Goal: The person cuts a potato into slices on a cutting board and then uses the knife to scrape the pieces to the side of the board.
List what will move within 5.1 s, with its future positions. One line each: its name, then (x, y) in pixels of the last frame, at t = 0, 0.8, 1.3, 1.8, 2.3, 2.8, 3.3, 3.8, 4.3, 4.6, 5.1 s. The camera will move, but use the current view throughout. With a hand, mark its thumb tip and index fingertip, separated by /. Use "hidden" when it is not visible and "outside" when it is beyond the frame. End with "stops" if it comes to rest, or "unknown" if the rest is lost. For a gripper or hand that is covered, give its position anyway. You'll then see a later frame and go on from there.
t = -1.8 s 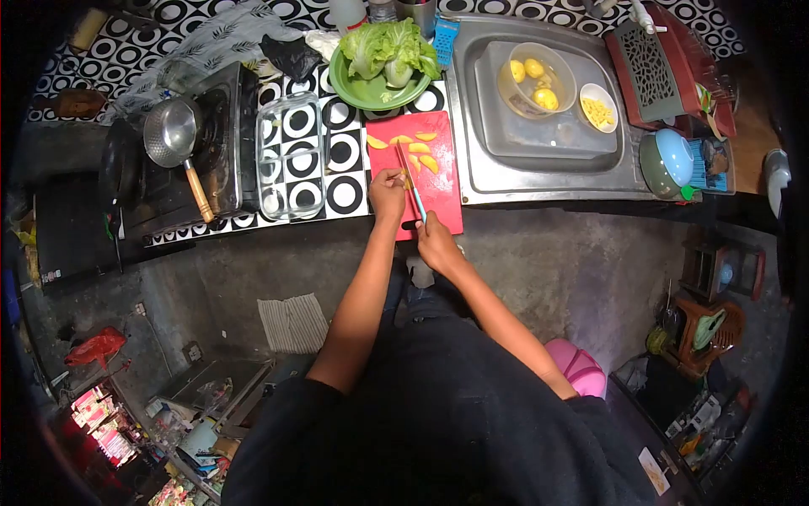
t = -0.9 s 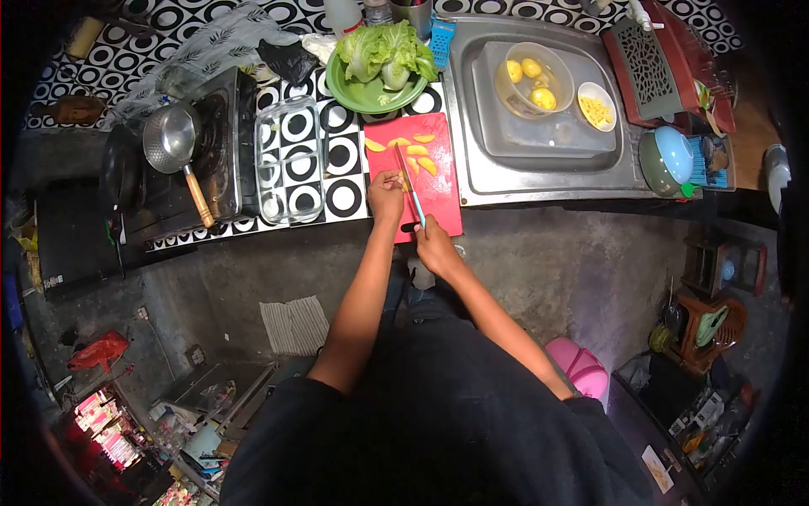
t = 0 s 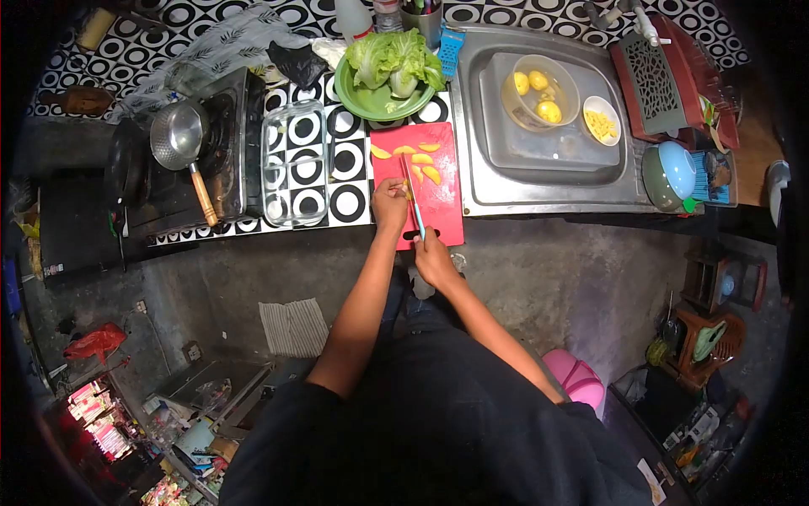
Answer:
knife with light blue handle: (413, 199) (409, 190) (410, 193) (415, 208) (414, 199) (415, 210) (411, 197) (414, 209) (426, 221) (422, 221) (416, 218)
right hand: (414, 233)/(422, 236) (414, 225)/(420, 228) (414, 229)/(420, 233) (416, 242)/(423, 243) (415, 234)/(421, 236) (416, 244)/(423, 248) (412, 233)/(418, 236) (417, 244)/(424, 244) (433, 257)/(441, 260) (423, 256)/(430, 261) (416, 254)/(421, 260)

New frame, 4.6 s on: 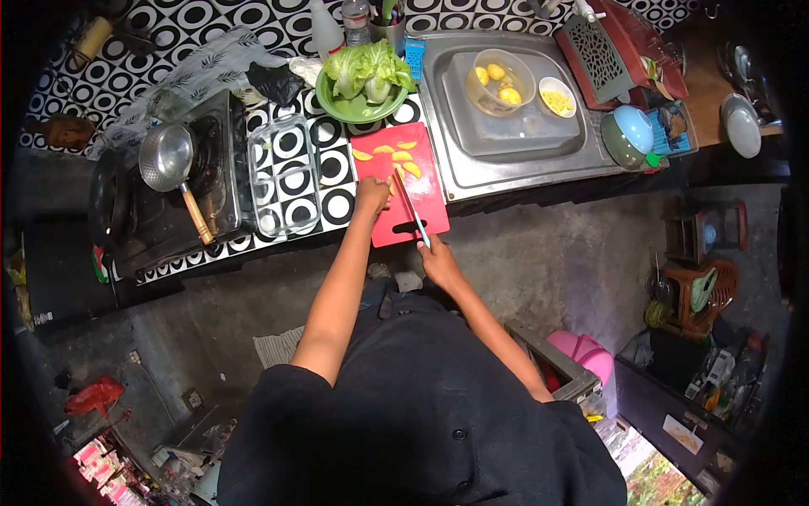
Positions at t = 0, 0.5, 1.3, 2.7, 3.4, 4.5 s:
knife with light blue handle: (412, 210) (407, 207) (407, 204) (405, 207) (404, 206) (434, 203)
left hand: (389, 179)/(386, 187) (390, 177)/(388, 187) (393, 180)/(391, 186) (389, 182)/(392, 186) (392, 182)/(392, 186) (383, 195)/(387, 181)
right hand: (419, 242)/(426, 247) (412, 240)/(418, 247) (409, 238)/(413, 244) (406, 240)/(412, 244) (406, 239)/(413, 242) (445, 236)/(450, 240)

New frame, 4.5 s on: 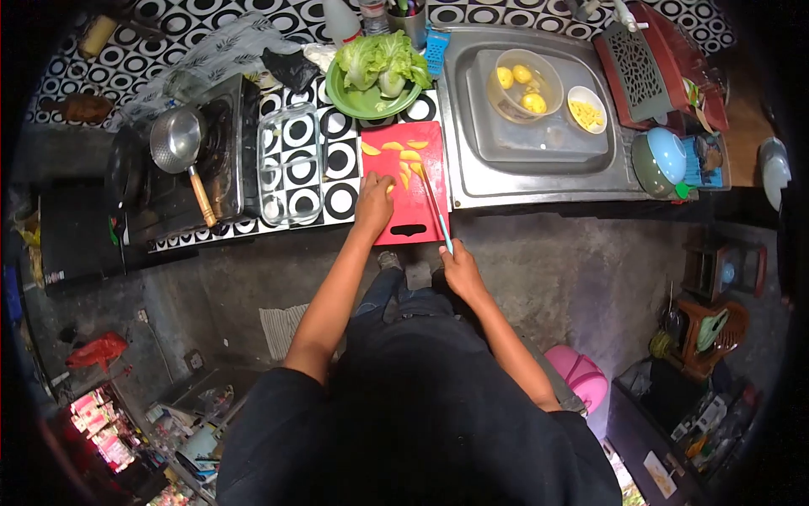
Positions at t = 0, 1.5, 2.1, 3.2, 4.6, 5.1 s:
knife with light blue handle: (436, 210) (410, 205) (406, 201) (397, 203) stops
left hand: (386, 195)/(392, 181) (383, 207)/(388, 191) (384, 206)/(385, 191) (375, 199)/(376, 185) stops
right hand: (442, 247)/(448, 251) (425, 238)/(419, 225) (417, 237)/(413, 225) (407, 239)/(407, 222) stops

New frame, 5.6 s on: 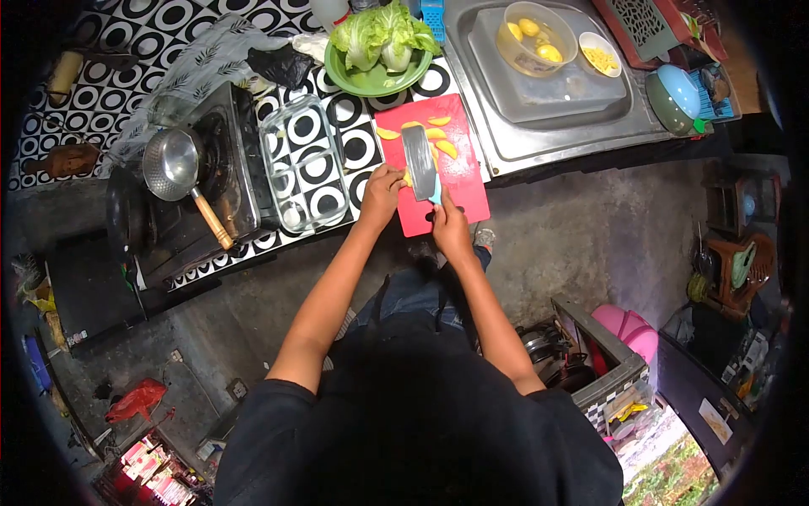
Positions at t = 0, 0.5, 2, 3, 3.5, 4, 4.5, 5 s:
knife with light blue handle: (422, 167) (426, 186) (415, 175) (417, 174) (419, 174) (420, 172) (419, 169) (436, 148)
left hand: (404, 182)/(404, 169) (404, 183)/(405, 174) (413, 182)/(414, 185) (413, 183)/(416, 183) (415, 182)/(416, 181) (415, 182)/(417, 183) (418, 184)/(415, 180) (411, 183)/(406, 177)
right hand: (437, 205)/(443, 183) (437, 225)/(444, 203) (434, 233)/(431, 191) (424, 230)/(434, 189) (426, 229)/(433, 194) (422, 219)/(432, 190) (428, 212)/(434, 185) (448, 191)/(452, 160)

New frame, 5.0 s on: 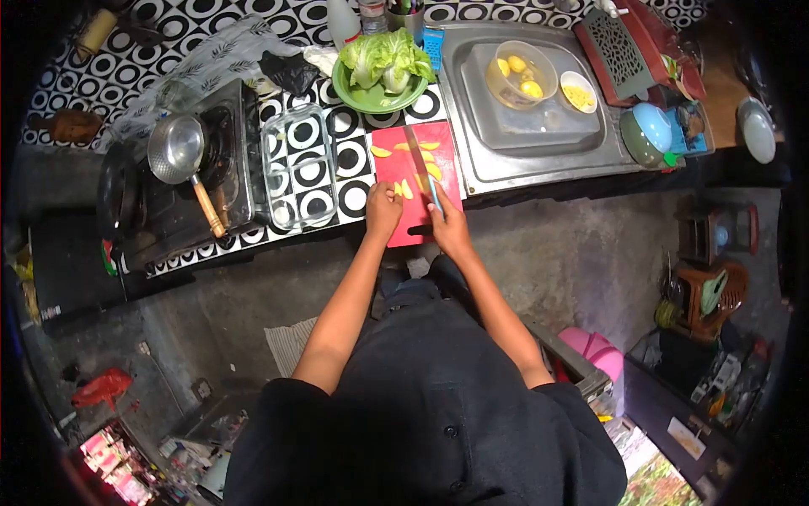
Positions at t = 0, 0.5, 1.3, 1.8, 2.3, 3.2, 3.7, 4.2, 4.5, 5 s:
knife with light blue handle: (422, 164) (443, 177) (469, 176) (470, 178) (472, 185) (452, 195) (443, 203) (436, 208) (427, 211) (414, 207)
thin yellow potato slice: (397, 190) (396, 194) (389, 177) (387, 170) stops
left hand: (395, 194)/(391, 189) (399, 193)/(393, 187) (393, 180)/(392, 174) (392, 178)/(388, 162) (409, 189)/(404, 182) (398, 198)/(395, 188) (394, 192)/(395, 181) (414, 199)/(399, 182) (405, 203)/(400, 178) (403, 202)/(401, 184)
right hand: (429, 203)/(435, 176) (462, 211)/(458, 188) (487, 209)/(483, 186) (489, 210)/(483, 185) (493, 214)/(487, 190) (476, 227)/(470, 205) (461, 241)/(459, 218) (449, 250)/(450, 225) (438, 253)/(440, 226) (425, 244)/(429, 220)

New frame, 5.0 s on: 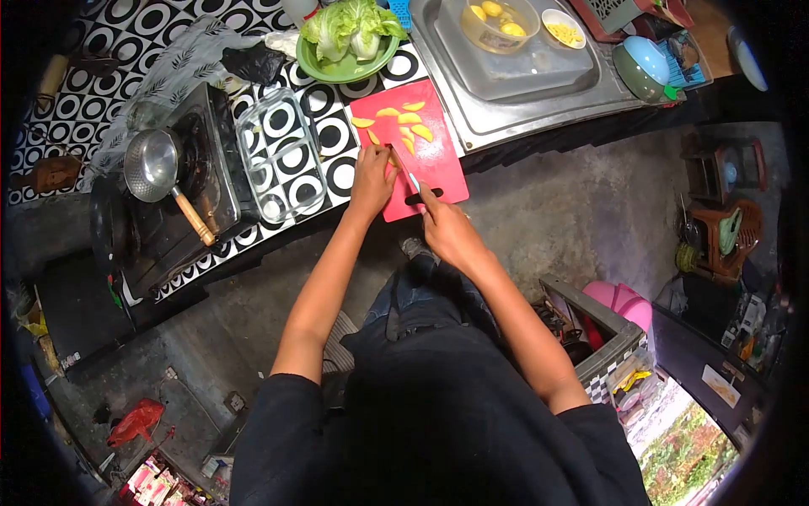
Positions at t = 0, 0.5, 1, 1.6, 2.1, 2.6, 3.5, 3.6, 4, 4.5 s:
right hand: (425, 210)/(426, 183) (414, 214)/(417, 184) (414, 220)/(415, 187) (415, 222)/(419, 189) (415, 224)/(417, 190) (418, 225)/(419, 196) (414, 219)/(423, 219) (413, 218)/(422, 217) (412, 214)/(422, 214) (408, 208)/(418, 208)

